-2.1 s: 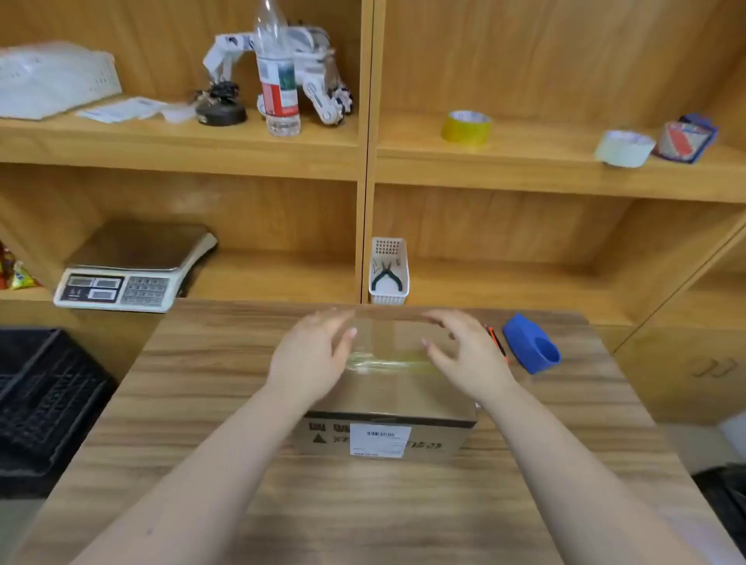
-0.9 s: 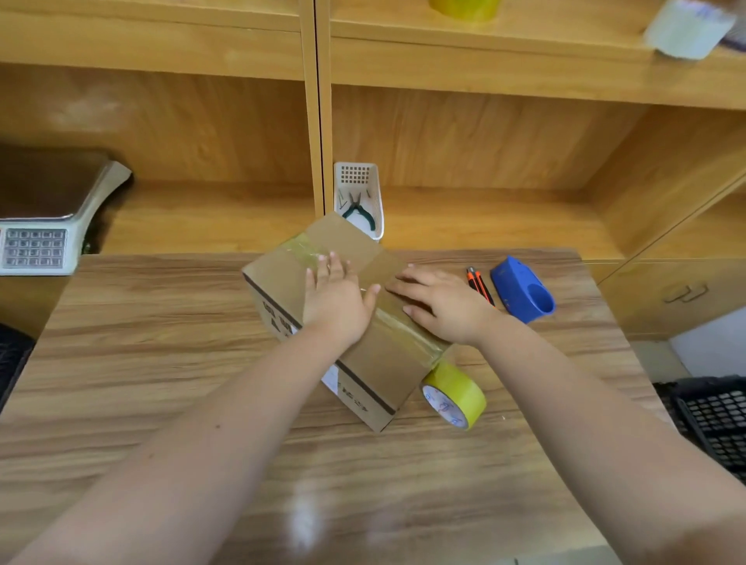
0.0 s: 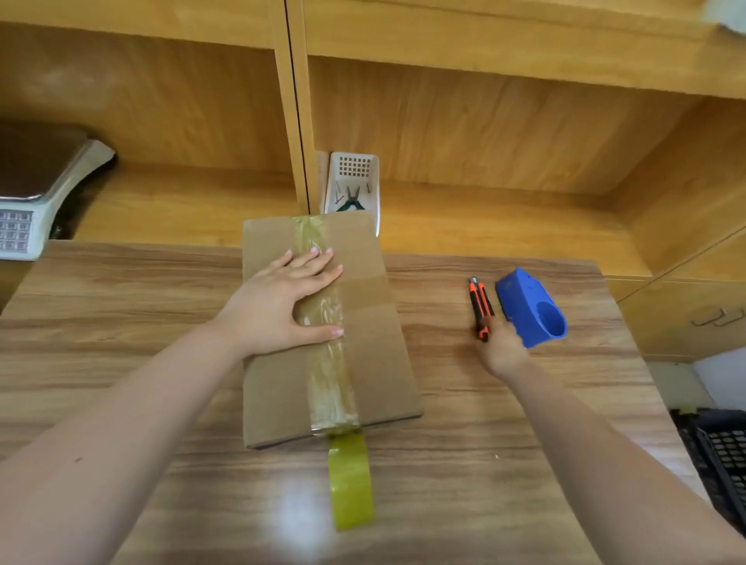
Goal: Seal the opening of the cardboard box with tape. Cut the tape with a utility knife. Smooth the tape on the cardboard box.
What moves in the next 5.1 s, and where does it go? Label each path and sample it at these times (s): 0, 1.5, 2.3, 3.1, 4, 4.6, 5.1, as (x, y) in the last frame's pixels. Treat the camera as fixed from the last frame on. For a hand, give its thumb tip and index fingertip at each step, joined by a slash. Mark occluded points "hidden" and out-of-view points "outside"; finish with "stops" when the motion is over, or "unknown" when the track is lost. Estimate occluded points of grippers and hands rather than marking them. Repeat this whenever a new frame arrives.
brown cardboard box: (326, 330) (327, 362) stops
yellow tape roll: (351, 483) (351, 483) (356, 514) (351, 530) (324, 517) (318, 532) (318, 532)
orange and black utility knife: (480, 309) (473, 448) (414, 549) (462, 513) (459, 519) (461, 551) (461, 551)
left hand: (343, 330)/(344, 262) (288, 490)/(314, 474) (338, 517)/(343, 507) (341, 530)/(345, 528) (312, 555)/(329, 520) (316, 444)/(304, 371) (338, 444)/(320, 369)
right hand: (478, 341)/(483, 319) (473, 475)/(460, 424) (422, 540)/(498, 522) (456, 494)/(512, 472) (462, 498)/(471, 534) (350, 454)/(354, 370) (352, 440)/(352, 380)

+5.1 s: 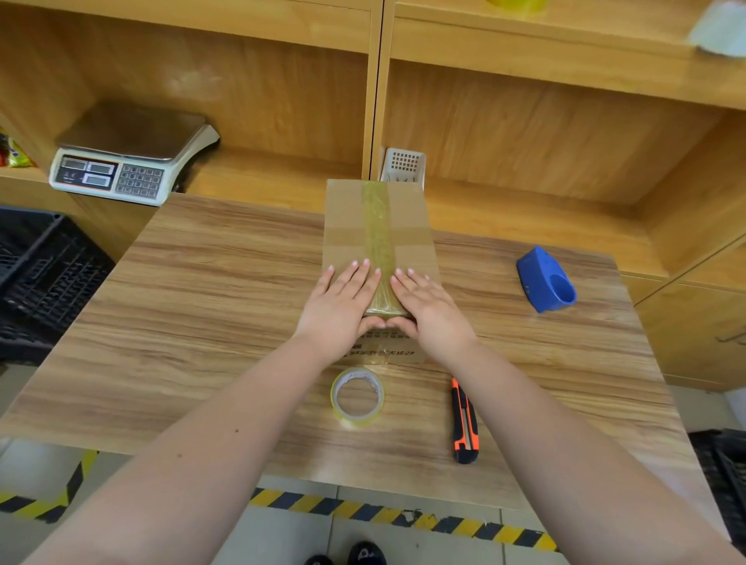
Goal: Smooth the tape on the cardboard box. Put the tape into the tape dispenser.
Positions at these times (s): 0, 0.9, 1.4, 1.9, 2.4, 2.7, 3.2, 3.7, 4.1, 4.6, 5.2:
yellow tape roll: (357, 396) (357, 396) (357, 396) (357, 396) (359, 396) (361, 389) (372, 386) (383, 360) (390, 276) (434, 148) (366, 116)
left hand: (384, 316)/(377, 266) (377, 322)/(381, 265) (376, 322)/(381, 265) (370, 328)/(382, 268) (373, 430)/(374, 408) (371, 409)/(369, 409) (377, 395)/(373, 388) (384, 361)/(374, 354) (393, 252)/(373, 233) (481, 121)/(464, 85) (397, 68)/(375, 88)
right hand: (393, 321)/(397, 280) (401, 325)/(398, 280) (397, 318)/(394, 273) (434, 327)/(408, 273) (387, 435)/(389, 397) (375, 420)/(388, 383) (382, 400)/(385, 372) (390, 339)/(392, 339) (407, 233)/(409, 237) (459, 77)/(463, 82) (388, 6)/(386, 13)

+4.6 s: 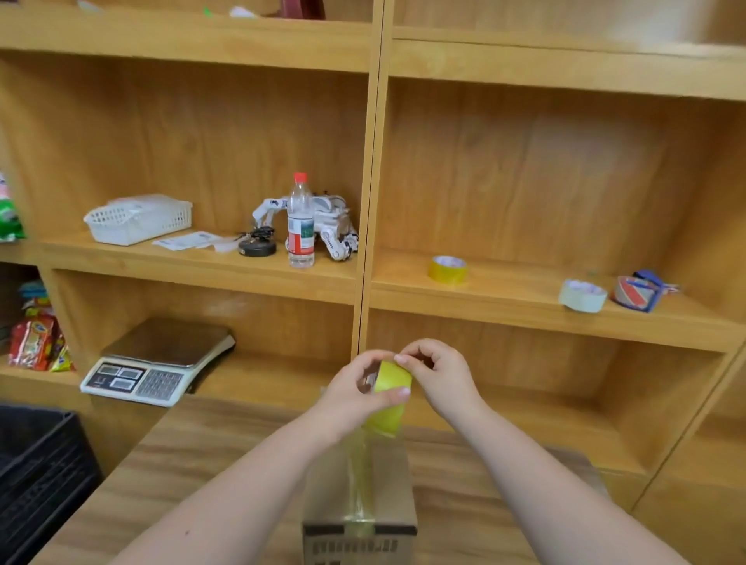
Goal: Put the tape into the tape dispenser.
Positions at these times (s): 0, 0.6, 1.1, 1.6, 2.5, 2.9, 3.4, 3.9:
yellow tape roll: (387, 397) (345, 365) (350, 381) (359, 338) (378, 340) (377, 348) (367, 360) (368, 361)
left hand: (408, 391)/(401, 363) (365, 346)/(354, 345) (374, 349)/(362, 373) (368, 311)/(371, 306) (375, 287)/(378, 303) (372, 291)/(376, 310) (364, 302)/(367, 319) (364, 300)/(369, 320)
right hand: (398, 358)/(399, 364) (360, 312)/(358, 318) (368, 325)/(362, 330) (373, 292)/(369, 293) (388, 290)/(396, 268) (387, 295)/(400, 271) (385, 308)/(368, 299) (382, 310)/(375, 297)

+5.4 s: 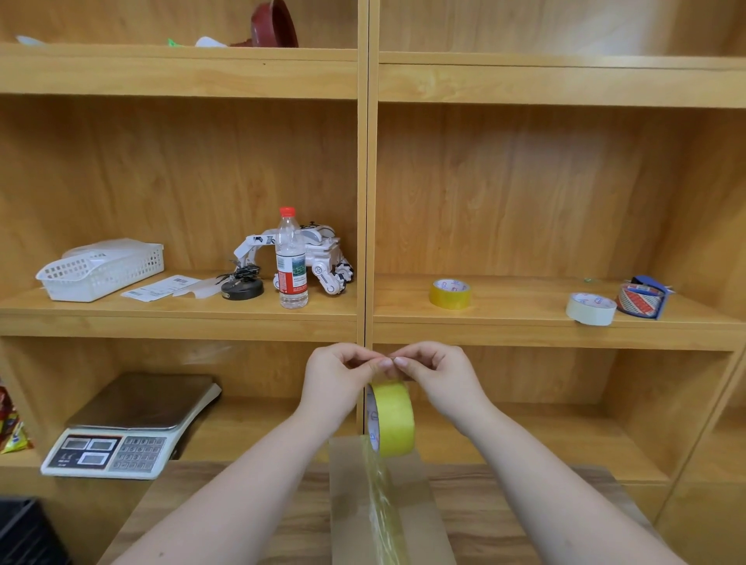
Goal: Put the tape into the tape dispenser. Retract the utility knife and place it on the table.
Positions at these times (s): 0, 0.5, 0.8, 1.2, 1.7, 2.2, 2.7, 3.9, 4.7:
yellow tape roll: (389, 418) (392, 413) (402, 408) (401, 398) (394, 386) (434, 406) (539, 456) (609, 511) (611, 514)
left hand: (389, 360)/(387, 360) (381, 359)/(383, 354) (388, 351)/(374, 379) (403, 363)/(379, 352) (398, 377)/(380, 347) (436, 407)/(430, 392) (546, 462)/(551, 434) (587, 489)/(591, 474) (504, 558)/(503, 541)
right hand: (396, 360)/(389, 361) (397, 361)/(393, 367) (404, 349)/(400, 354) (403, 342)/(402, 346) (402, 360)/(400, 356) (462, 394)/(458, 383) (559, 461)/(547, 446) (627, 524)/(618, 510) outside

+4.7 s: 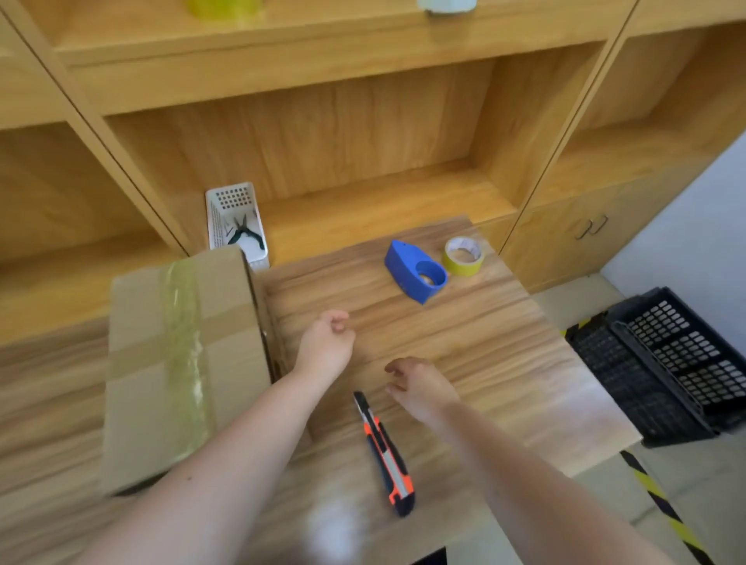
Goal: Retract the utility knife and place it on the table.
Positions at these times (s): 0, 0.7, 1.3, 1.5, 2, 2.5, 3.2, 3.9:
orange and black utility knife: (386, 454) (382, 414) (382, 283) (397, 246) (403, 216) (394, 249) (383, 274) (378, 290)
left hand: (348, 333)/(350, 317) (354, 337)/(354, 316) (368, 264)/(381, 271) (382, 229)/(395, 237) (392, 207)/(400, 210) (378, 234)/(386, 244) (368, 262)/(372, 266) (368, 278)/(360, 278)
right hand: (386, 391)/(387, 376) (371, 406)/(387, 410) (379, 268)/(386, 278) (399, 223)/(400, 247) (395, 199)/(400, 222) (385, 235)/(379, 255) (381, 295)/(382, 286) (379, 303)/(392, 313)

